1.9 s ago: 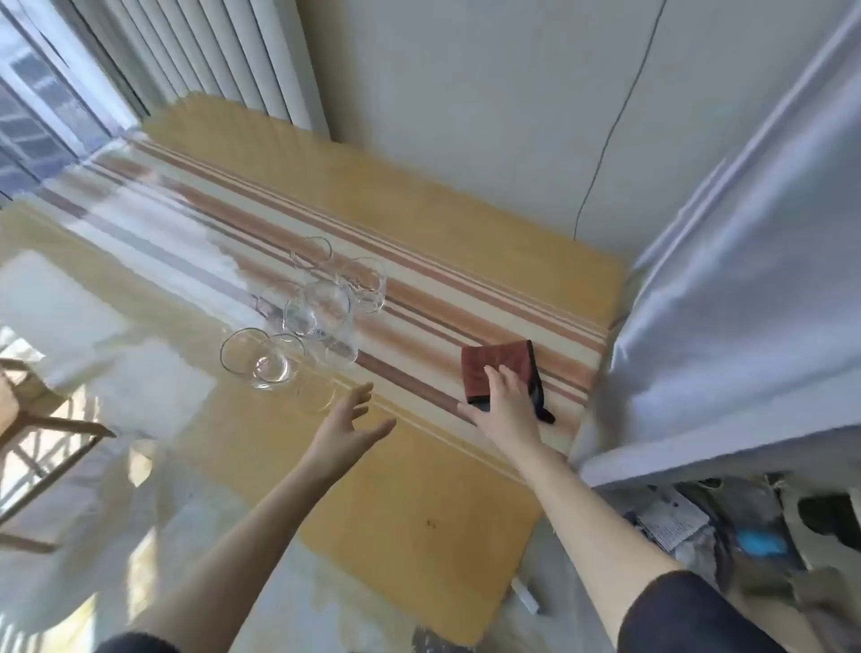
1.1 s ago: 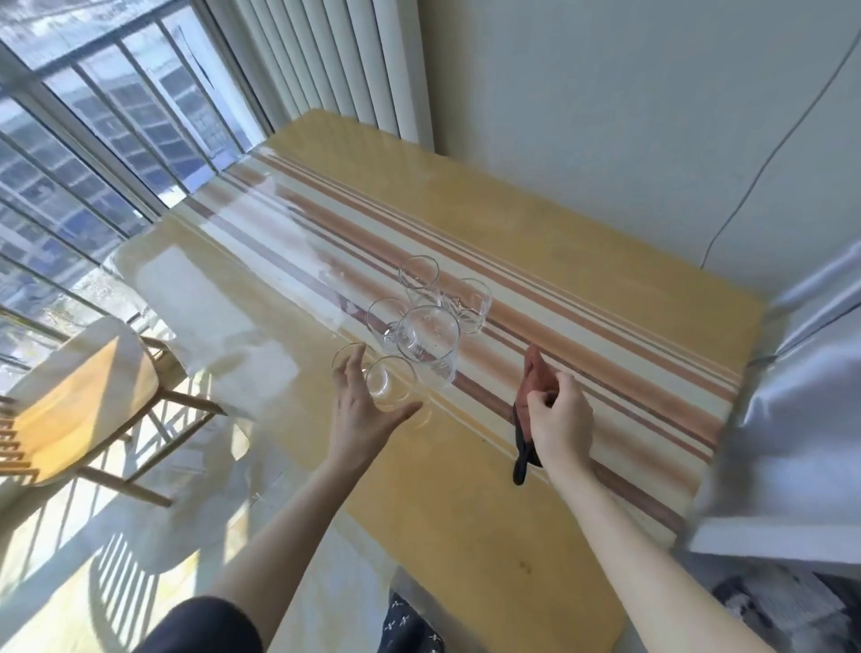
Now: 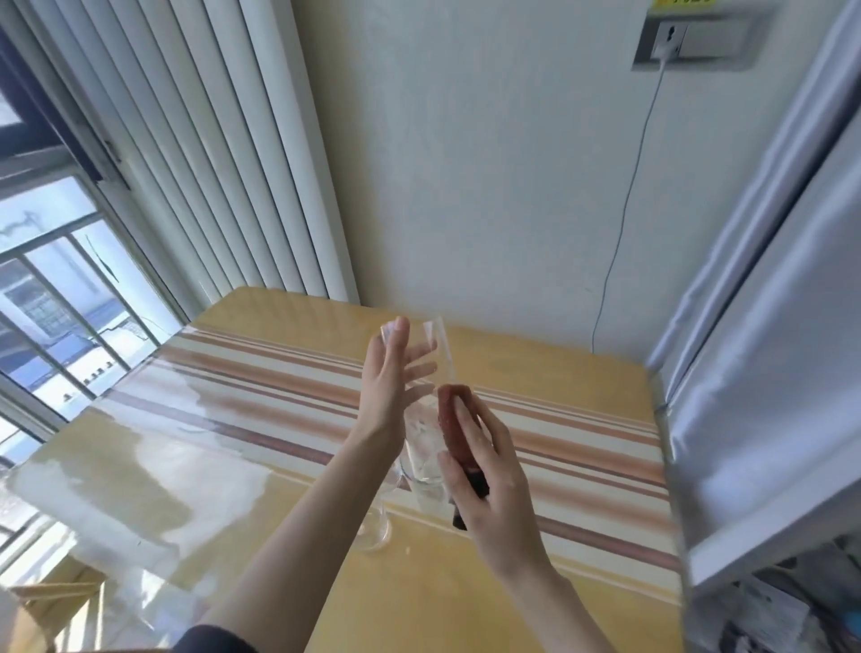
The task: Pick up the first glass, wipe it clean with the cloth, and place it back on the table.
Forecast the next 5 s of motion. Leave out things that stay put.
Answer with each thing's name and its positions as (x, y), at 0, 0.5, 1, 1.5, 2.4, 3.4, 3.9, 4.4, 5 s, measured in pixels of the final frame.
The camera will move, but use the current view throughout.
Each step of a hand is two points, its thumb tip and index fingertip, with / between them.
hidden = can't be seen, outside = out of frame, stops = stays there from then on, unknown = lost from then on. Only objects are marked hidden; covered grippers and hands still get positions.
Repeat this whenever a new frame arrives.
red and black cloth: (460, 444) (504, 414) (507, 405) (527, 401) (520, 373) (528, 379) (508, 360) (508, 378) (541, 386)
tall straight clear glass: (422, 390) (469, 391) (471, 394) (500, 382) (483, 352) (485, 361) (466, 353) (471, 357) (474, 347)
left hand: (404, 317)/(414, 323) (465, 309)/(468, 333) (439, 315)/(474, 321) (487, 325)/(494, 344) (465, 289)/(472, 302) (487, 289)/(448, 280) (439, 270)/(464, 278) (516, 299)/(429, 294) (474, 305)/(424, 305)
right hand: (437, 453)/(452, 390) (474, 427)/(476, 364) (495, 367)/(500, 321) (500, 393)/(510, 339) (492, 374)/(495, 307) (475, 386)/(514, 305) (480, 326)/(474, 285) (457, 397)/(506, 307) (493, 376)/(522, 333)

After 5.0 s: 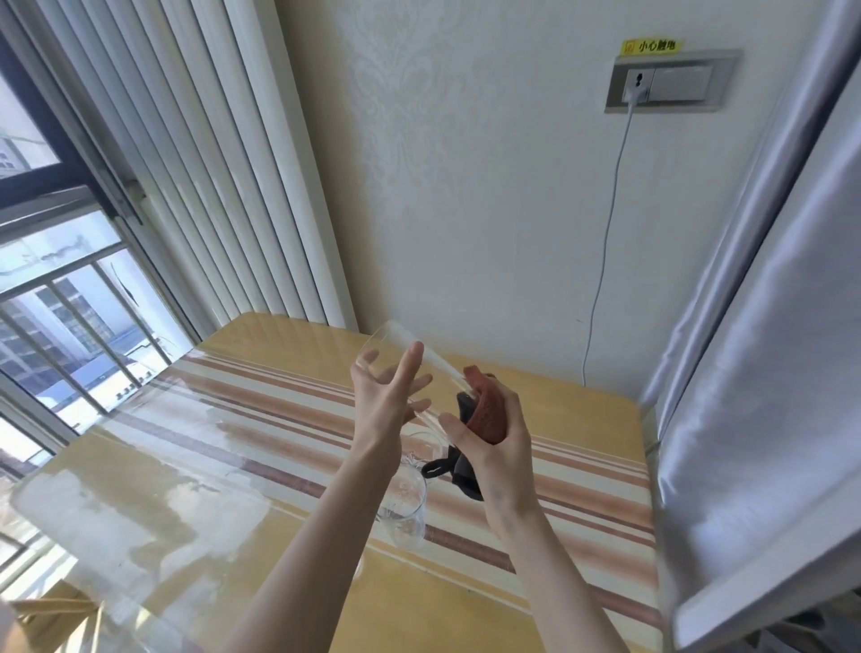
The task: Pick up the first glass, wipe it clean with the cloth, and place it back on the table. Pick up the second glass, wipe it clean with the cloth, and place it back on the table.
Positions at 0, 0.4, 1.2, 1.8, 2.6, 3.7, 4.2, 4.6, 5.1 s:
red and black cloth: (478, 428) (470, 439) (596, 542) (607, 526) (509, 533) (464, 528) (481, 448) (516, 418) (519, 405)
tall straight clear glass: (422, 385) (419, 378) (521, 445) (563, 434) (572, 437) stops
short clear glass tumbler: (346, 553) (346, 553) (346, 553) (346, 553) (346, 553) (399, 513) (447, 437) (487, 399) (494, 386)
left hand: (422, 344)/(382, 341) (438, 350)/(378, 327) (550, 455)/(520, 401) (582, 451)/(556, 406) (425, 501)/(397, 466) (411, 510)/(395, 449) (464, 409)/(476, 383) (504, 380)/(484, 352) (483, 338)/(512, 341)
right hand: (436, 415)/(468, 373) (443, 417)/(480, 385) (598, 522)/(608, 481) (606, 515)/(613, 485) (503, 518)/(511, 486) (466, 504)/(468, 471) (479, 409)/(489, 359) (508, 391)/(557, 348) (526, 350)/(512, 330)

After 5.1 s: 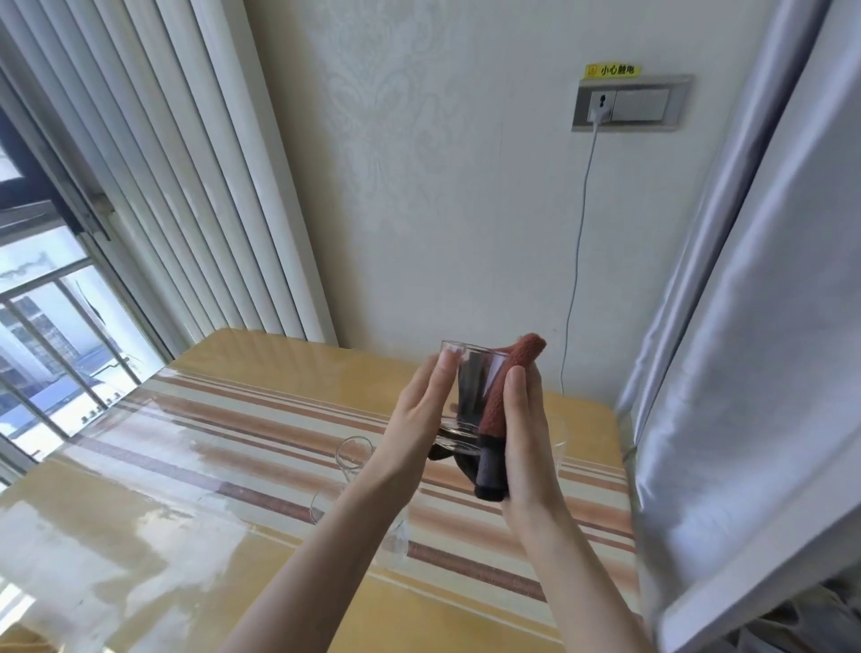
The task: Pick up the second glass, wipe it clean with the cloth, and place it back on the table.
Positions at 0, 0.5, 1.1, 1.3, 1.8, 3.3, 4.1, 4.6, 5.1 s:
red and black cloth: (495, 415) (503, 417) (512, 423) (512, 426) (504, 441) (497, 439) (520, 464) (572, 527) (583, 540)
short clear glass tumbler: (470, 397) (474, 394) (489, 399) (486, 397) (467, 417) (460, 428) (485, 447) (515, 487) (533, 498)
left hand: (458, 350)/(487, 352) (516, 358)/(466, 324) (515, 364)/(471, 328) (524, 372)/(480, 333) (494, 397)/(483, 346) (494, 425)/(466, 390) (514, 433)/(488, 411) (535, 480)/(505, 448) (548, 513)/(542, 475)
right hand: (500, 361)/(487, 341) (514, 367)/(511, 327) (480, 392)/(525, 338) (478, 401)/(513, 336) (490, 402)/(469, 376) (489, 398)/(488, 388) (524, 423)/(504, 439) (557, 502)/(560, 517) (571, 518)/(576, 529)

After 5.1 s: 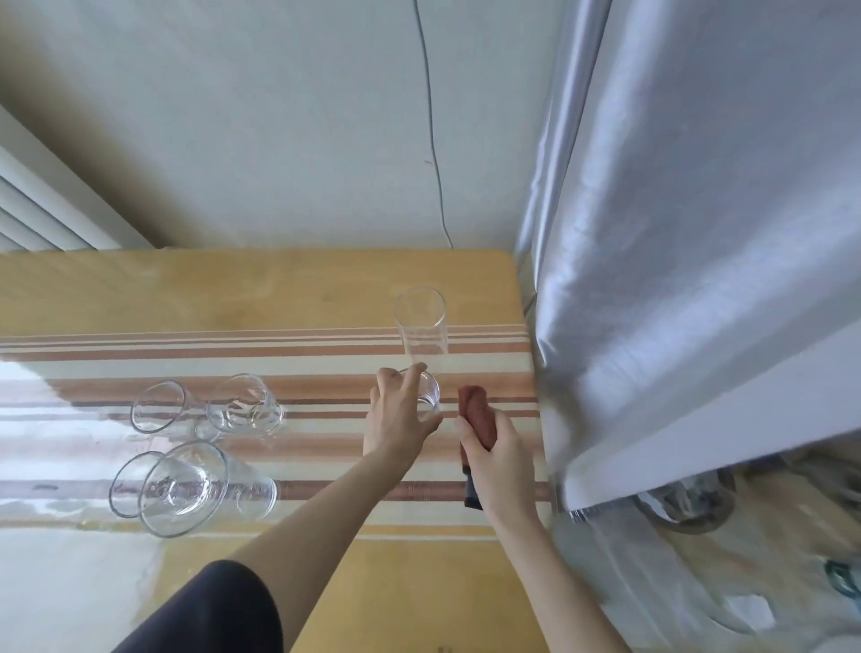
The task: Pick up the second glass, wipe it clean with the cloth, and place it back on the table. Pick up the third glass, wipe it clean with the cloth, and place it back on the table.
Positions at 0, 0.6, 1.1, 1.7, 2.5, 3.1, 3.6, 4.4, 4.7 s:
red and black cloth: (475, 438) (388, 455) (297, 494) (229, 505) (169, 549) (80, 531) outside (143, 481) (34, 527)
short clear glass tumbler: (418, 394) (412, 415) stops
tall flared printed glass: (202, 489) (202, 489) (199, 479) (166, 483) (29, 550) outside outside (37, 434) outside
left hand: (436, 410)/(424, 366) (245, 498)/(210, 443) (236, 496)/(195, 422) (131, 495)/(140, 393) outside outside unknown
right hand: (458, 416)/(466, 425) (357, 448)/(376, 426) (270, 491)/(294, 452) (173, 514)/(221, 434) outside/(120, 355) outside/(49, 344) outside (7, 556)/(127, 312) outside

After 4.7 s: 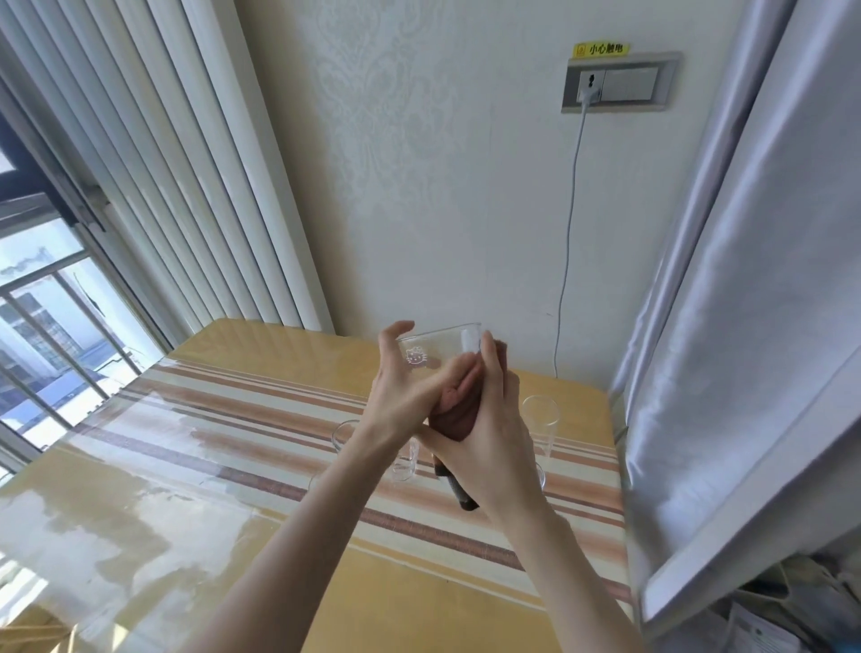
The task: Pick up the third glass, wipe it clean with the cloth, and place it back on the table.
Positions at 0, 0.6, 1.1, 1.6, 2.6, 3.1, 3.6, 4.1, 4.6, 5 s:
red and black cloth: (461, 417) (470, 430) (476, 425) (486, 415) (491, 421) (503, 425) (500, 474) (539, 553) (563, 577) (568, 590)
tall flared printed glass: (443, 394) (439, 388) (454, 393) (457, 412) (460, 387) (449, 390) (448, 428) (469, 465) (487, 497) (509, 507)
left hand: (478, 357)/(421, 321) (454, 346)/(431, 310) (504, 351)/(408, 288) (478, 384)/(432, 287) (493, 372)/(453, 324) (472, 383)/(448, 324) (458, 417)/(416, 366) (484, 466)/(442, 412) (521, 521)/(491, 454) (542, 542)/(516, 459)
right hand: (403, 429)/(482, 326) (412, 430)/(450, 355) (430, 444)/(491, 357) (430, 438)/(485, 315) (465, 450)/(496, 364) (459, 440)/(475, 353) (459, 468)/(484, 446) (507, 543)/(522, 536) (535, 547)/(558, 556) (544, 557)/(566, 573)

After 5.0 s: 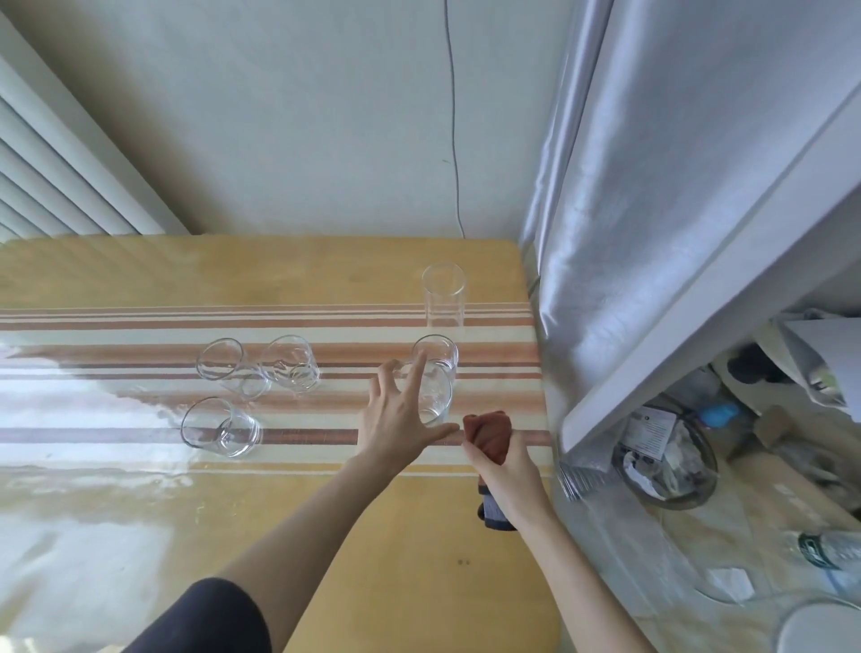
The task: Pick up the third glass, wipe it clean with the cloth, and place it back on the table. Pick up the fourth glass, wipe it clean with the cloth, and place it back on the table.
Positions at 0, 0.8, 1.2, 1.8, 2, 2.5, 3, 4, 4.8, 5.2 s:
red and black cloth: (490, 460) (305, 480) (284, 470) (140, 373) (84, 349) (131, 389) (144, 369) (144, 383) (177, 371) (137, 367)
short clear glass tumbler: (222, 428) (222, 428) (226, 419) (142, 347) (99, 319) (118, 336) (153, 341) (153, 343) (168, 325) (129, 311)
left hand: (459, 423)/(421, 343) (223, 436)/(160, 399) (241, 432)/(216, 392) (127, 328)/(168, 283) (78, 300)/(124, 246) (28, 302)/(140, 245) (129, 296)/(180, 279) (88, 322)/(178, 307) (130, 322)/(175, 267) (82, 321)/(163, 256)
right hand: (463, 437)/(487, 443) (279, 465)/(300, 464) (269, 457)/(282, 443) (116, 370)/(174, 300) (31, 320)/(138, 237) (73, 309)/(110, 311) (63, 373)/(180, 267) (64, 408)/(159, 277) (107, 391)/(189, 285) (49, 370)/(157, 237)

